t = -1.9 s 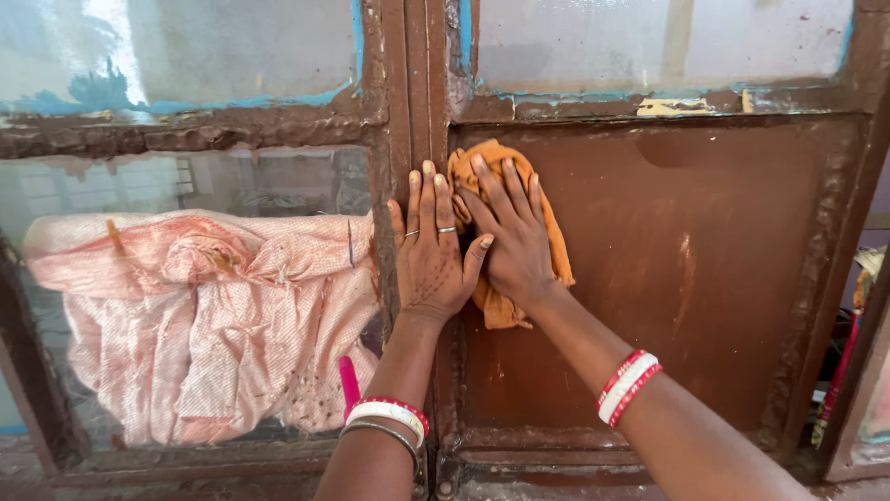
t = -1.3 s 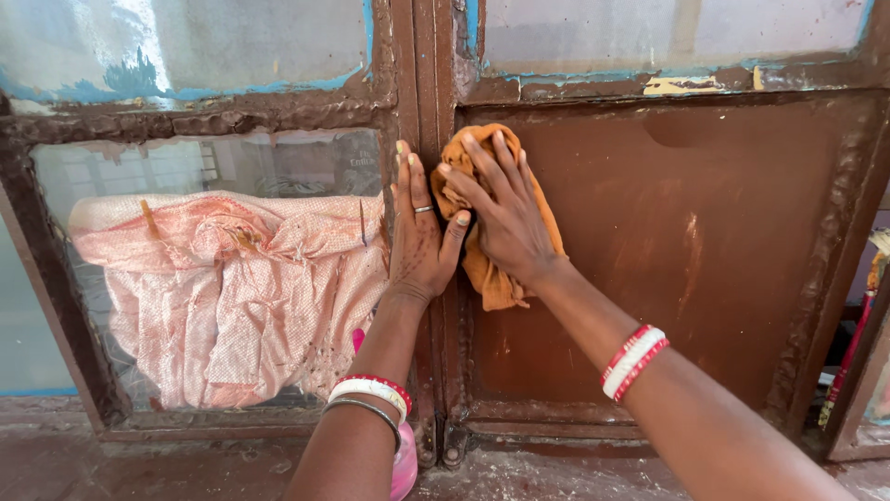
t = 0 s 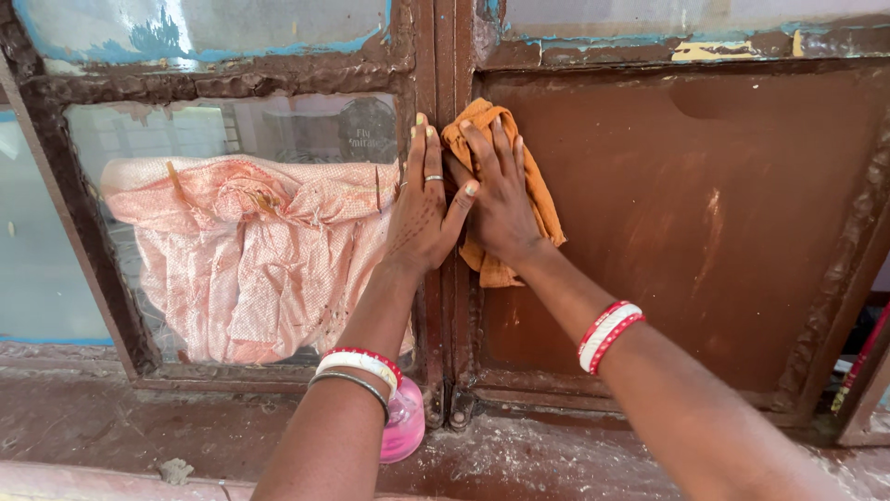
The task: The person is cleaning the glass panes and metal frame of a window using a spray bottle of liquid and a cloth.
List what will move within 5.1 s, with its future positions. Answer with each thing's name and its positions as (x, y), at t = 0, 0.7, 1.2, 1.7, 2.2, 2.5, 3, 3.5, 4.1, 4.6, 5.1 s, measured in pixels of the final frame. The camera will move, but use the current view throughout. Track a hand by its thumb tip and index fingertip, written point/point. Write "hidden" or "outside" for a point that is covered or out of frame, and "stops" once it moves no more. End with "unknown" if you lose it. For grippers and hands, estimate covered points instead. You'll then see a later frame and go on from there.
orange cloth: (501, 192) (509, 234) (511, 270) (510, 307) (516, 341) (529, 335) (608, 273) (743, 205) (828, 175) (808, 241) (792, 282)
left hand: (475, 183)/(427, 127) (480, 238)/(446, 188) (482, 280)/(446, 235) (484, 320)/(447, 279) (490, 362)/(447, 324) (506, 364)/(461, 314) (604, 294)/(558, 240) (676, 248)/(647, 192) (662, 209)/(649, 152) (655, 211)/(642, 157) (653, 221)/(638, 168)
right hand: (460, 190)/(444, 153) (467, 232)/(449, 208) (465, 277)/(452, 251) (470, 319)/(457, 294) (477, 358)/(455, 339) (505, 342)/(476, 322) (588, 272)/(572, 249) (731, 187)/(705, 164) (843, 159)/(813, 123) (801, 225)/(785, 193) (785, 264)/(766, 233)

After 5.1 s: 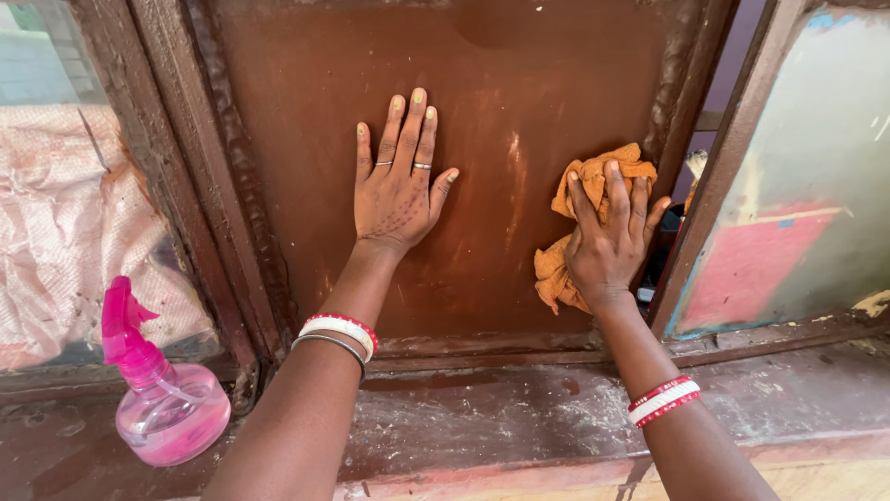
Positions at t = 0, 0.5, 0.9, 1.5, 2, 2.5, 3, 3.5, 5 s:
orange cloth: (595, 227) (573, 232) (471, 248) (587, 237) (648, 143) (637, 188) (621, 248) (622, 256) (580, 146)
left hand: (455, 169)/(430, 106) (468, 193)/(426, 114) (462, 200)/(427, 119) (460, 183)/(429, 118) (510, 183)/(481, 115) (507, 182)/(483, 119) (504, 189)/(480, 127) (506, 215)/(479, 144) (377, 230)/(381, 176)
right hand: (591, 208)/(572, 177) (565, 219)/(552, 183) (450, 243)/(459, 194) (589, 226)/(577, 183) (654, 125)/(673, 60) (640, 178)/(660, 118) (615, 242)/(630, 195) (623, 242)/(630, 197) (588, 127)/(608, 59)

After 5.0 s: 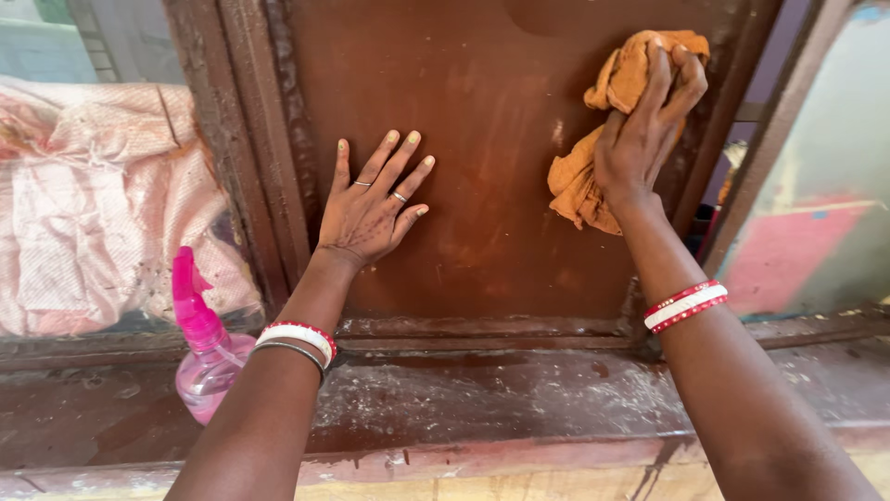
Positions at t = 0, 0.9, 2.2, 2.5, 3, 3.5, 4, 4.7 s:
orange cloth: (626, 132) (548, 202) (535, 276) (566, 273) (489, 266) (427, 259) (470, 197) (605, 147)
left hand: (426, 209)/(432, 158) (422, 222)/(411, 160) (417, 231)/(405, 165) (419, 234)/(406, 167) (423, 248)/(399, 163) (413, 240)/(388, 159) (450, 184)/(431, 116) (461, 143)/(449, 81)
right hand: (634, 114)/(660, 47) (539, 196)/(550, 147) (531, 277)/(519, 245) (564, 275)/(558, 241) (479, 261)/(470, 223) (402, 251)/(383, 216) (460, 190)/(440, 151) (611, 138)/(608, 78)

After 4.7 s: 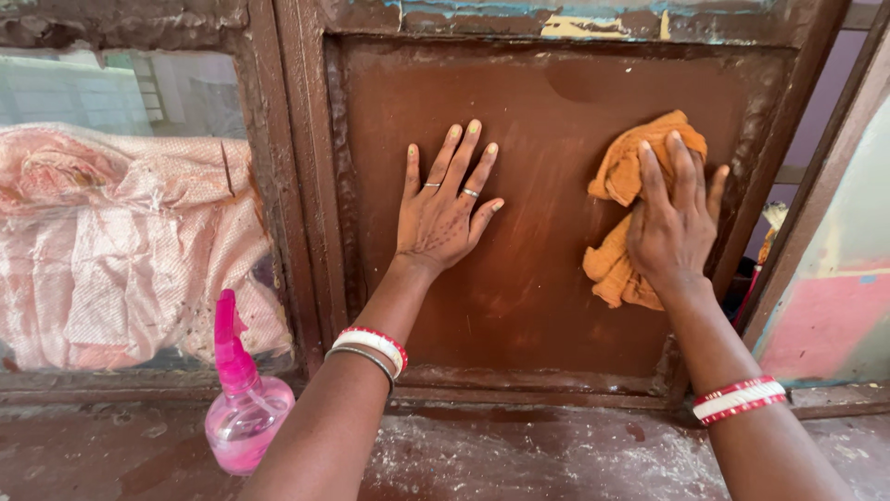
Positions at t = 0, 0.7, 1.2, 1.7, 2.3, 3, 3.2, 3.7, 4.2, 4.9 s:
orange cloth: (644, 209) (622, 208) (498, 198) (454, 132) (519, 99) (630, 112) (571, 97) (493, 113) (443, 213) (378, 194)
left hand: (501, 201)/(493, 144) (494, 206)/(490, 146) (463, 190)/(460, 119) (425, 115)/(399, 27) (453, 96)/(411, 13) (452, 83)/(421, 15) (426, 77)/(404, 12) (408, 159)/(378, 88) (381, 214)/(346, 147) (357, 219)/(311, 164)
right hand: (649, 200)/(647, 145) (621, 195)/(629, 137) (476, 194)/(467, 136) (404, 122)/(396, 59) (502, 74)/(479, 7) (638, 72)/outside (566, 67)/outside (473, 105)/(466, 38) (426, 210)/(400, 161) (355, 191)/(323, 131)

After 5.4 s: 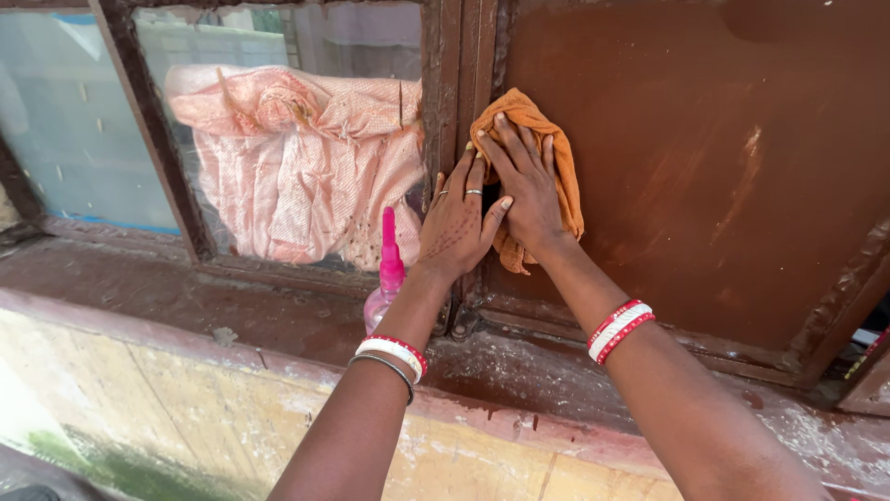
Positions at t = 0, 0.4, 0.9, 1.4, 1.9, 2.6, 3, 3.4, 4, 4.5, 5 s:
orange cloth: (528, 178) (519, 224) (478, 263) (458, 277) (503, 243) (628, 218) (661, 202) (699, 117) outside outside outside
pink spray bottle: (389, 285) (389, 285) (389, 285) (397, 289) (451, 230) (618, 92) (661, 33) outside outside outside outside
left hand: (506, 199)/(476, 155) (493, 232)/(472, 193) (436, 269)/(413, 228) (409, 270)/(381, 251) (472, 203)/(463, 208) (658, 51)/(599, 3) (725, 11)/outside outside outside outside outside
right hand: (496, 173)/(483, 132) (496, 215)/(484, 174) (466, 248)/(437, 216) (455, 263)/(425, 227) (511, 211)/(499, 166) (663, 153)/(659, 140) (710, 123)/(696, 119) (742, 28)/(730, 19) outside outside outside

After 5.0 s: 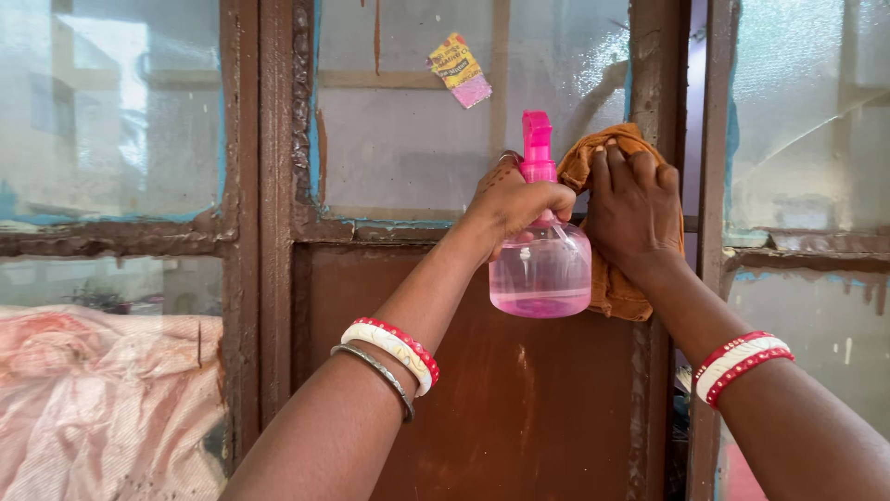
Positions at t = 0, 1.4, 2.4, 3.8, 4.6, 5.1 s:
orange cloth: (623, 220) (571, 205) (486, 216) (481, 334) (558, 345) (595, 351)
pink spray bottle: (538, 227) (419, 210) (351, 260) (390, 370) (446, 391) (507, 413)
left hand: (563, 208)/(542, 186) (440, 195)/(421, 191) (371, 244)/(350, 236) (408, 353)/(392, 329) (467, 377)/(451, 346) (529, 400)/(514, 374)
right hand: (594, 196)/(605, 147) (553, 171)/(543, 129) (460, 189)/(441, 150) (460, 322)/(433, 285) (554, 329)/(534, 285) (602, 340)/(581, 289)

